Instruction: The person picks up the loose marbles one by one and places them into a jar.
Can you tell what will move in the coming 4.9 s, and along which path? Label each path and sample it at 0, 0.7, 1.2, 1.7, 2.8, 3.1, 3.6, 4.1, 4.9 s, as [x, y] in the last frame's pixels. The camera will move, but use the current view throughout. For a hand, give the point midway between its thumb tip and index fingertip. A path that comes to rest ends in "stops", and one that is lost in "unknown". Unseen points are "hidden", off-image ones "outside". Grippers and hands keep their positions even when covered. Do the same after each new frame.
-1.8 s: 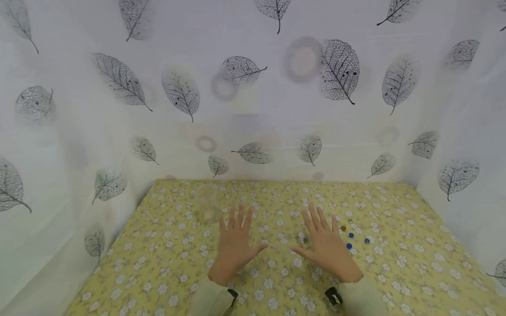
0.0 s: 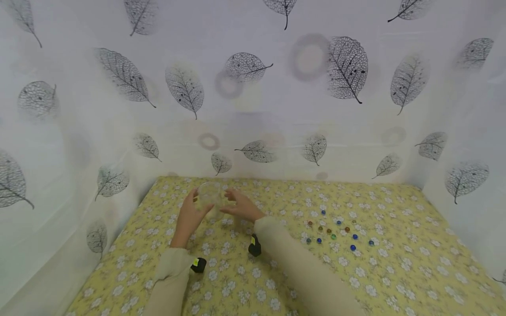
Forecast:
clear plastic jar: [211, 202] [211, 202] [223, 201] [243, 212] [256, 228] stops
left hand: [204, 196] [209, 197] [223, 198] [242, 208] [256, 225] [256, 224] [255, 226] [254, 227] [254, 230]
right hand: [221, 200] [214, 205] [226, 205] [245, 217] [257, 230] [264, 227] [309, 210] [348, 212] [369, 243]

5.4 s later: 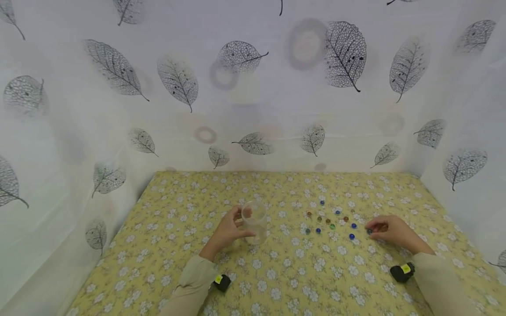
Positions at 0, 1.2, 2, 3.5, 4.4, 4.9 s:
light blue marble: [369, 231] [366, 222] [318, 195] [256, 210] hidden hidden
right hand: [367, 235] [366, 225] [317, 197] [254, 207] [269, 204] [308, 203]

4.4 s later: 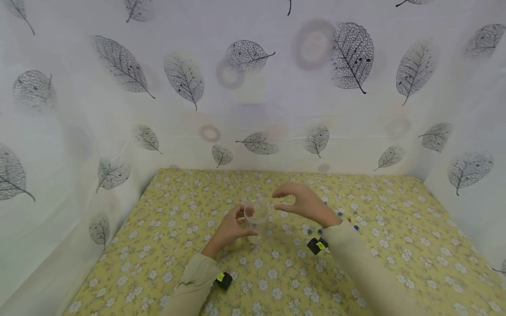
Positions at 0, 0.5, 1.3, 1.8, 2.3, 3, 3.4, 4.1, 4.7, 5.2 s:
dark blue marble: [357, 227] [357, 227] [357, 227] [357, 227] [356, 227] [357, 227] [357, 227] [356, 219] [338, 205] [311, 196]
right hand: [273, 204] [311, 204] [355, 223] [356, 228] [355, 230] [355, 232] [355, 231] [356, 223] [339, 207] [310, 199]

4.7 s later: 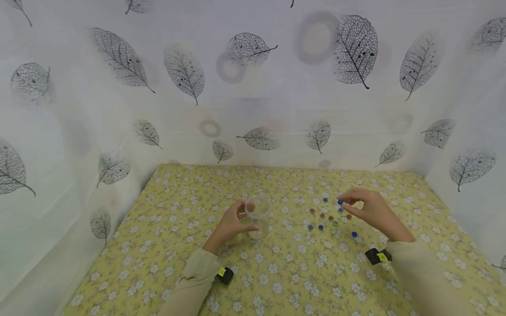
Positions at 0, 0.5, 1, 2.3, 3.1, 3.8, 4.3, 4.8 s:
dark blue marble: [340, 202] [312, 193] [278, 193] hidden hidden hidden hidden hidden
right hand: [340, 204] [312, 195] [277, 196] [262, 201] [297, 202] [332, 216] [348, 226] [351, 233]

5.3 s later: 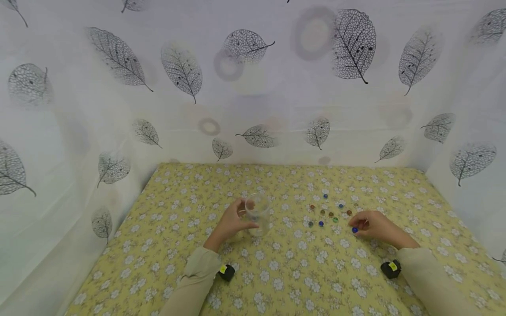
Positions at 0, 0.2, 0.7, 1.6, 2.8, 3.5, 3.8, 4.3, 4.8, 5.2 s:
dark blue marble: [355, 229] [355, 230] [355, 230] [343, 207] [280, 189] [263, 197] [261, 200] hidden hidden hidden
right hand: [352, 232] [351, 233] [351, 234] [343, 210] [278, 192] [261, 199] [260, 200] [260, 200] [260, 200] [273, 197]

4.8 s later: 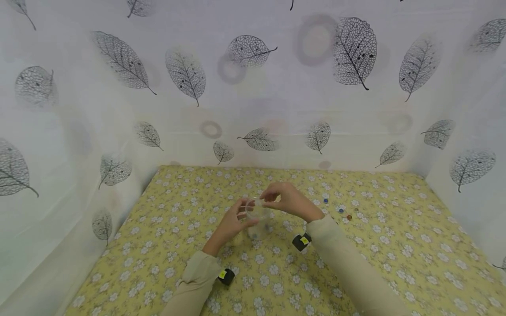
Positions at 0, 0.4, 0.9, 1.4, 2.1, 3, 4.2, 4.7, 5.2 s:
amber marble: [349, 217] [349, 217] [349, 217] [349, 217] [349, 217] [349, 218] [344, 205] [325, 193] [293, 192]
right hand: [261, 203] [274, 200] [325, 197] [344, 203] [350, 210] [348, 218] [344, 206] [325, 194] [293, 194]

